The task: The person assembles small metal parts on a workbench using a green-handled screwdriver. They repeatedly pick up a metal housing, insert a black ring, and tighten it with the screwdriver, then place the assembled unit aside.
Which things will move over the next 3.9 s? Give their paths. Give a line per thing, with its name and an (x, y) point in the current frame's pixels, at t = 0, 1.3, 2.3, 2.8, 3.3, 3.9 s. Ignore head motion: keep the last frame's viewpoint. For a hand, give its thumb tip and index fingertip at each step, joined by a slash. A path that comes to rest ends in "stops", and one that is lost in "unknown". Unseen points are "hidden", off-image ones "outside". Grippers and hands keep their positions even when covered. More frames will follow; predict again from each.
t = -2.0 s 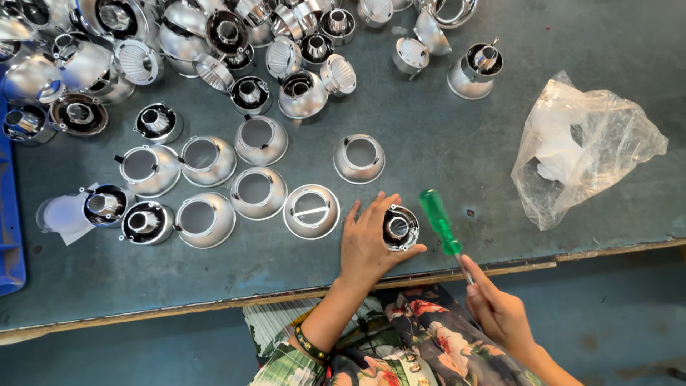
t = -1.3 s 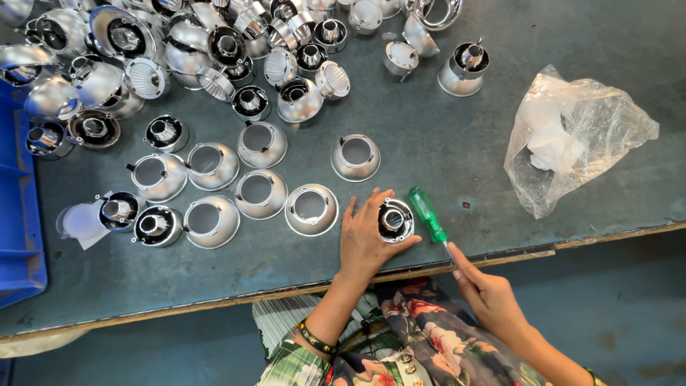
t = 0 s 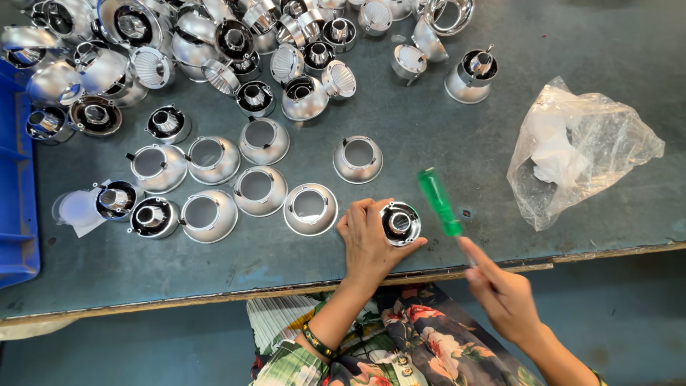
green-handled screwdriver: (452, 225) (466, 229) (496, 186) (510, 172) (511, 178) (499, 135)
metal housing with chrome insert: (398, 224) (388, 228) (455, 125) (468, 113) stops
left hand: (424, 244)/(387, 200) (405, 254)/(364, 191) (465, 137)/(437, 89) (397, 271)/(389, 247) (341, 308)/(337, 296) (316, 288)/(316, 283)
right hand: (469, 275)/(467, 240) (497, 259)/(489, 240) (500, 223)/(484, 214) (505, 214)/(498, 208) (501, 198)/(498, 191) (488, 173)/(491, 163)

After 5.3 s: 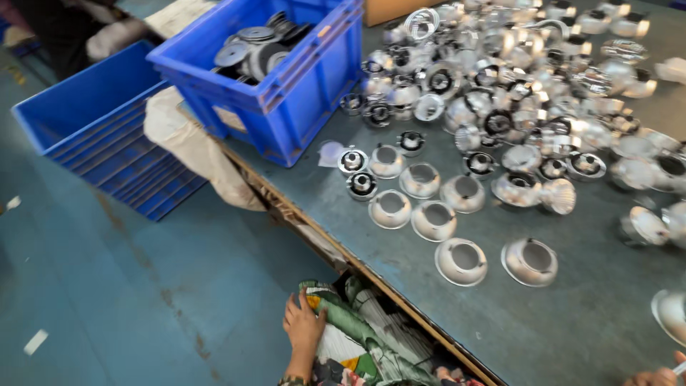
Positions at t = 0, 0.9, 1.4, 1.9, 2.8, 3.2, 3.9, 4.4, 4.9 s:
green-handled screwdriver: hidden hidden (683, 336) (664, 333) (628, 330) (627, 315) (638, 336) (565, 302) (542, 294)
silver cone-shaped housing: (530, 262) (530, 262) (530, 262) (530, 262) (530, 262) (530, 262) (530, 262) (528, 311) (515, 321)
ribbed chrome and black insert: (558, 196) (558, 196) (558, 196) (558, 196) (558, 196) (522, 196) (463, 284) (497, 281) (483, 318)
left hand: (330, 298)/(303, 273) (331, 298)/(307, 282) (312, 282)/(296, 270) (497, 292)/(498, 243) (552, 222)/(573, 174) (548, 204)/(573, 169) (467, 302)/(470, 260) (507, 304)/(494, 262) (496, 346)/(482, 292)

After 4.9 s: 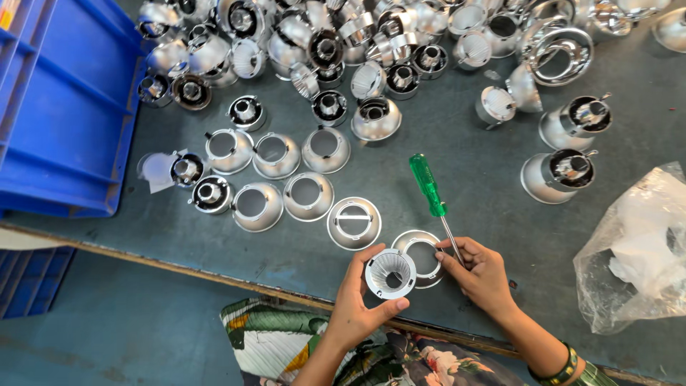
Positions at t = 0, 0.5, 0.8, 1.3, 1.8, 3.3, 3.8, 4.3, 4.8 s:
green-handled screwdriver: (438, 209) (428, 218) (428, 218) (427, 220) (428, 216) (423, 224) (423, 225) (428, 224) (432, 233)
ribbed chrome and black insert: (390, 273) (355, 272) (375, 276) (364, 271) (423, 259) (417, 264) (417, 267) (422, 263) (425, 264)
left hand: (406, 301)/(382, 246) (363, 291)/(363, 246) (370, 295)/(382, 247) (393, 291)/(350, 244) (436, 290)/(415, 231) (439, 297)/(411, 236) (441, 303)/(411, 238) (444, 277)/(421, 237) (445, 274)/(422, 236)
right hand: (440, 257)/(439, 245) (438, 279)/(434, 244) (438, 278)/(432, 245) (439, 281)/(433, 242) (444, 274)/(432, 238) (441, 280)/(430, 243) (439, 280)/(429, 246) (444, 281)/(432, 245) (452, 290)/(437, 250)

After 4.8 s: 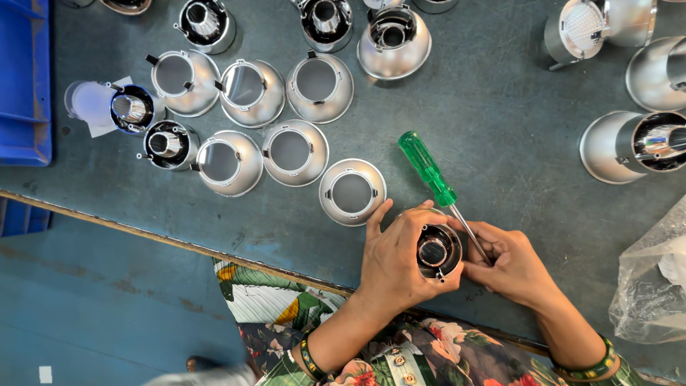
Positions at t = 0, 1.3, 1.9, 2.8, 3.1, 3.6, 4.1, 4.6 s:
green-handled screwdriver: (446, 197) (443, 198) (452, 184) (469, 212) (472, 208) (498, 270) (572, 280) (490, 243)
silver cone-shaped housing: (431, 240) (433, 239) (433, 231) (424, 221) (445, 238) (441, 235) stops
ribbed chrome and black insert: (436, 250) (439, 248) (437, 239) (424, 224) (447, 243) (445, 239) (445, 237) (442, 234)
left hand: (458, 261)/(438, 218) (456, 257)/(442, 217) (455, 253)/(438, 211) (440, 262)/(416, 189) (460, 273)/(439, 202) (476, 276)/(437, 210) (474, 275)/(436, 209) (460, 274)/(440, 203)
right hand: (459, 265)/(449, 219) (461, 262)/(451, 224) (467, 244)/(460, 210) (486, 268)/(474, 236) (488, 265)/(478, 232) (525, 335)/(540, 302) (541, 329)/(559, 296) (501, 299)/(499, 267)

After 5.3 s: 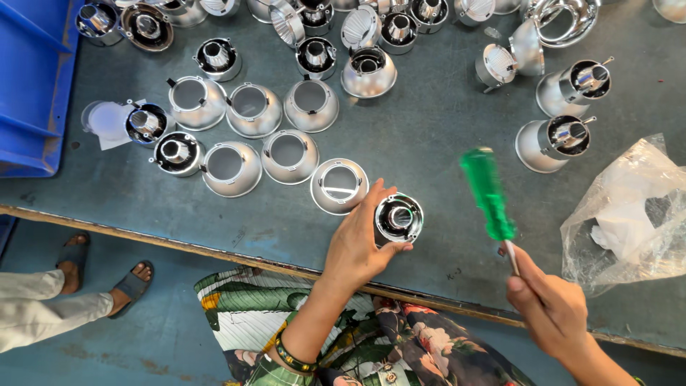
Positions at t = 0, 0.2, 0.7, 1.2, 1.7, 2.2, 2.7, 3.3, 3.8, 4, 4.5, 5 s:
green-handled screwdriver: (501, 229) (448, 237) (532, 195) (568, 187) (560, 180) (514, 172) (494, 175) (491, 179) (425, 170) (418, 176) stops
silver cone-shaped housing: (394, 221) (394, 221) (417, 233) (524, 154) (544, 146) stops
ribbed chrome and black insert: (399, 218) (398, 219) (426, 223) (545, 144) (570, 135) stops
silver cone-shaped housing: (339, 187) (339, 187) (339, 187) (339, 187) (341, 184) (407, 209) (396, 214) stops
ribbed chrome and black insert: (316, 58) (316, 58) (316, 58) (316, 58) (316, 58) (316, 58) (316, 58) (331, 64) (405, 211) stops
left hand: (411, 248)/(379, 181) (409, 249)/(378, 184) (432, 253)/(417, 191) (531, 196)/(504, 126) (355, 203)/(324, 154) (417, 233)/(403, 179) (360, 104)/(344, 70) (349, 100)/(324, 49) (406, 242)/(390, 173) (403, 239)/(395, 179) (421, 234)/(403, 178) (419, 240)/(408, 183)
right hand: (498, 277)/(494, 241) (469, 276)/(463, 241) (518, 245)/(520, 217) (543, 229)/(547, 204) (538, 224)/(543, 200) (501, 217)/(503, 190) (485, 220)/(485, 196) (474, 226)/(483, 200) (427, 227)/(424, 197) (423, 234)/(420, 198) stops

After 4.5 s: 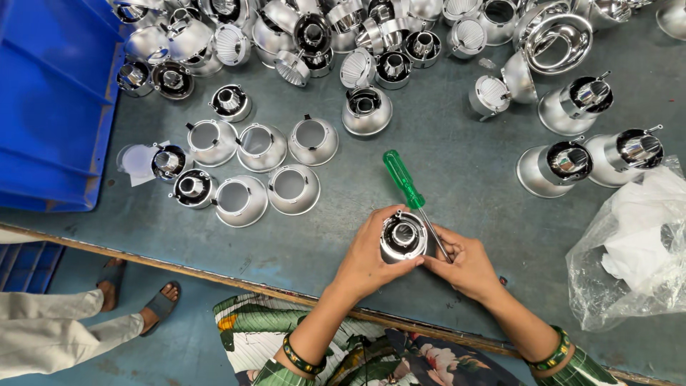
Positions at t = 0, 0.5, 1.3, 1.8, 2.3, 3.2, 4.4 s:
green-handled screwdriver: (417, 202) (419, 203) (422, 214) (425, 217) (428, 202) (424, 248) (474, 237)
silver cone-shaped housing: (403, 240) (406, 242) (411, 251) (410, 248) (386, 233) (375, 234) (378, 243)
ribbed chrome and black insert: (403, 234) (404, 238) (408, 240) (409, 242) (385, 231) (375, 234) (378, 244)
left hand: (420, 262)/(400, 207) (417, 269)/(405, 211) (429, 261)/(411, 215) (429, 263)/(408, 216) (411, 254)/(382, 204) (397, 253)/(364, 205) (411, 263)/(367, 212)
right hand: (424, 262)/(423, 223) (424, 262)/(423, 225) (430, 272)/(425, 243) (433, 275)/(428, 239) (441, 252)/(437, 224) (447, 291)/(442, 258) (484, 292)/(481, 256)

